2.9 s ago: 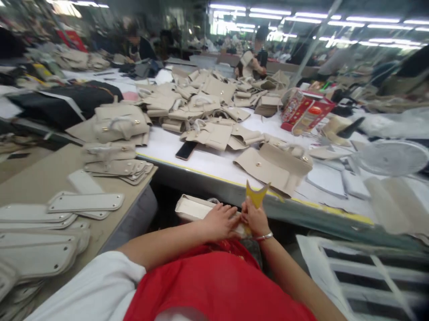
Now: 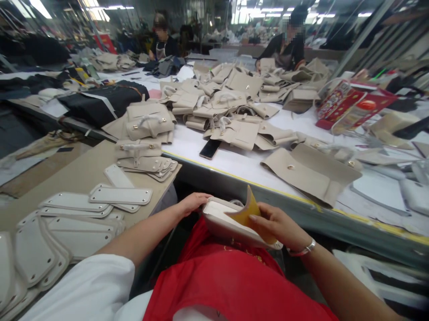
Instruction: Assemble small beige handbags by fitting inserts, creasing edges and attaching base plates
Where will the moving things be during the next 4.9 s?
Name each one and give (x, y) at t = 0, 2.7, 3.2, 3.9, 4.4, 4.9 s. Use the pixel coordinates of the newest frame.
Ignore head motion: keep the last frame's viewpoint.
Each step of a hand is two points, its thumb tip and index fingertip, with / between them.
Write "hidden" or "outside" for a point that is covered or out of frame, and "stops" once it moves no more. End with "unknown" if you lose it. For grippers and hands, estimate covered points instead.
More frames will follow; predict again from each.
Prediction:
yellow plastic scraper tool: (253, 217) hidden hidden (258, 171) stops
small beige handbag: (235, 226) (239, 218) (243, 221) (243, 222) (238, 220) (241, 218)
left hand: (211, 201)/(214, 198) (216, 197)/(215, 192) (229, 198)/(227, 193) (214, 194)/(217, 194) (211, 201)/(211, 195) (217, 222)/(226, 198)

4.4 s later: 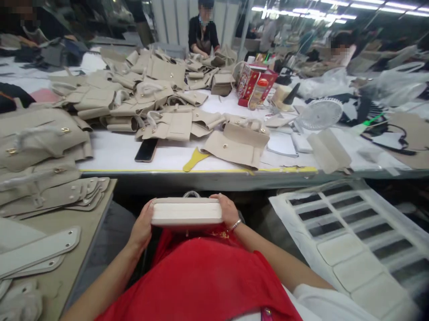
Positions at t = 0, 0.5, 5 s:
small beige handbag: (187, 212) (189, 209) (199, 202)
left hand: (153, 206)/(157, 199) (167, 224)/(172, 196) unknown
right hand: (219, 194)/(211, 199) (212, 223)/(205, 196) (89, 199)/(99, 188)

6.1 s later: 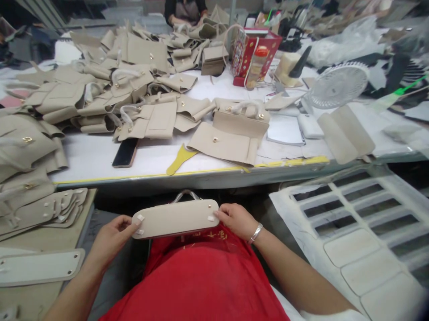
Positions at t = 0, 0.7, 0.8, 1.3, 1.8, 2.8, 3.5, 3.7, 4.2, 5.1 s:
beige studded base plate: (176, 218) (177, 219) (177, 219) (176, 218) (175, 221) (178, 218) (168, 218) (170, 217) (169, 219) (164, 218)
left hand: (140, 220)/(134, 222) (212, 230)/(211, 200) (211, 229)/(211, 199) (210, 229)/(210, 202) (210, 228)/(210, 205) (125, 212)/(125, 219) (124, 219)/(126, 229) (127, 220)/(128, 229) stops
right hand: (214, 212)/(223, 223) (214, 213)/(223, 222) (214, 213)/(223, 222) (214, 212)/(222, 221) (212, 214)/(221, 223) (207, 213)/(219, 224) (202, 212)/(216, 223) (202, 212)/(216, 222) (201, 212)/(214, 222) (133, 237)/(135, 209)

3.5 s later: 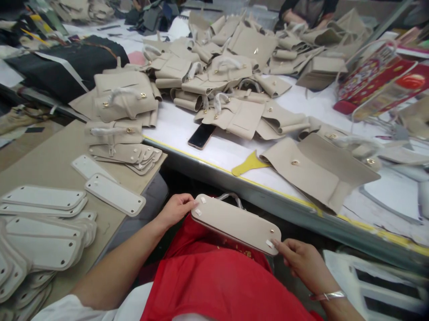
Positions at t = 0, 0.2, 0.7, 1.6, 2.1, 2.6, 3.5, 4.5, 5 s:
right hand: (273, 239)/(283, 259) (273, 239)/(283, 258) (272, 239)/(281, 257) (196, 220)/(203, 196) (194, 220)/(202, 195) (195, 218)/(202, 199) (202, 221)/(208, 198) (202, 227)/(208, 197) (202, 226)/(207, 198)

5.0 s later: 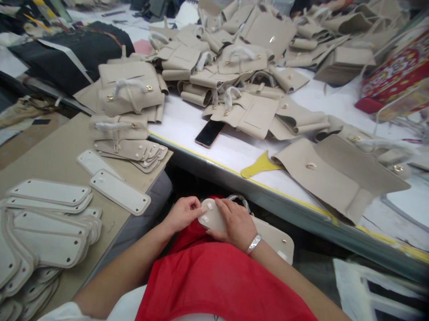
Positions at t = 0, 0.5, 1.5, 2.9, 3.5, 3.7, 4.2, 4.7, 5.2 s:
small beige handbag: (245, 226) (245, 227) (243, 224) (249, 228) (250, 229) (252, 231) (252, 233) (256, 232) (255, 231)
left hand: (206, 209)/(200, 213) (207, 210)/(198, 213) (204, 212)/(199, 206) (242, 248)/(251, 218) (280, 269)/(286, 235) (278, 268)/(287, 236) (277, 269)/(293, 242) (277, 262)/(288, 237) (279, 267)/(287, 235)
right hand: (209, 232)/(214, 202) (203, 228)/(207, 200) (217, 237)/(223, 202) (259, 257)/(263, 222) (296, 252)/(302, 263) (297, 253)/(302, 265) (298, 258)/(302, 270) (298, 260)/(302, 276) (298, 256)/(300, 273)

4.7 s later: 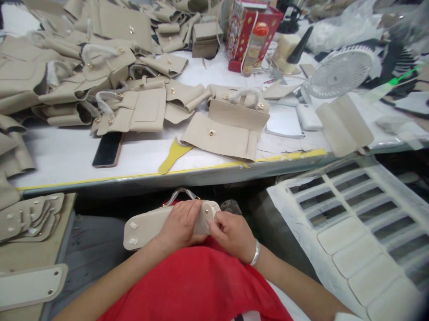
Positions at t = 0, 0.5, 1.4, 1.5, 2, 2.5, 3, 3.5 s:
small beige handbag: (174, 219) (175, 218) (174, 224) (173, 223) (166, 224) (161, 227) (168, 228) (167, 233)
beige studded base plate: (172, 225) (173, 223) (175, 226) (173, 225) (167, 226) (162, 228) (169, 225) (166, 227)
left hand: (205, 230)/(204, 203) (208, 232)/(204, 202) (168, 243)/(166, 207) (169, 243)/(167, 207) (155, 250)/(166, 235) (126, 252)/(135, 235) (123, 229)/(131, 217) (125, 242)/(131, 221)
right hand: (212, 218)/(220, 228) (216, 214)/(224, 225) (200, 220)/(195, 199) (186, 234)/(182, 206) (178, 242)/(162, 231) (201, 236)/(191, 222) (196, 216)/(194, 207) (158, 234)/(162, 214)

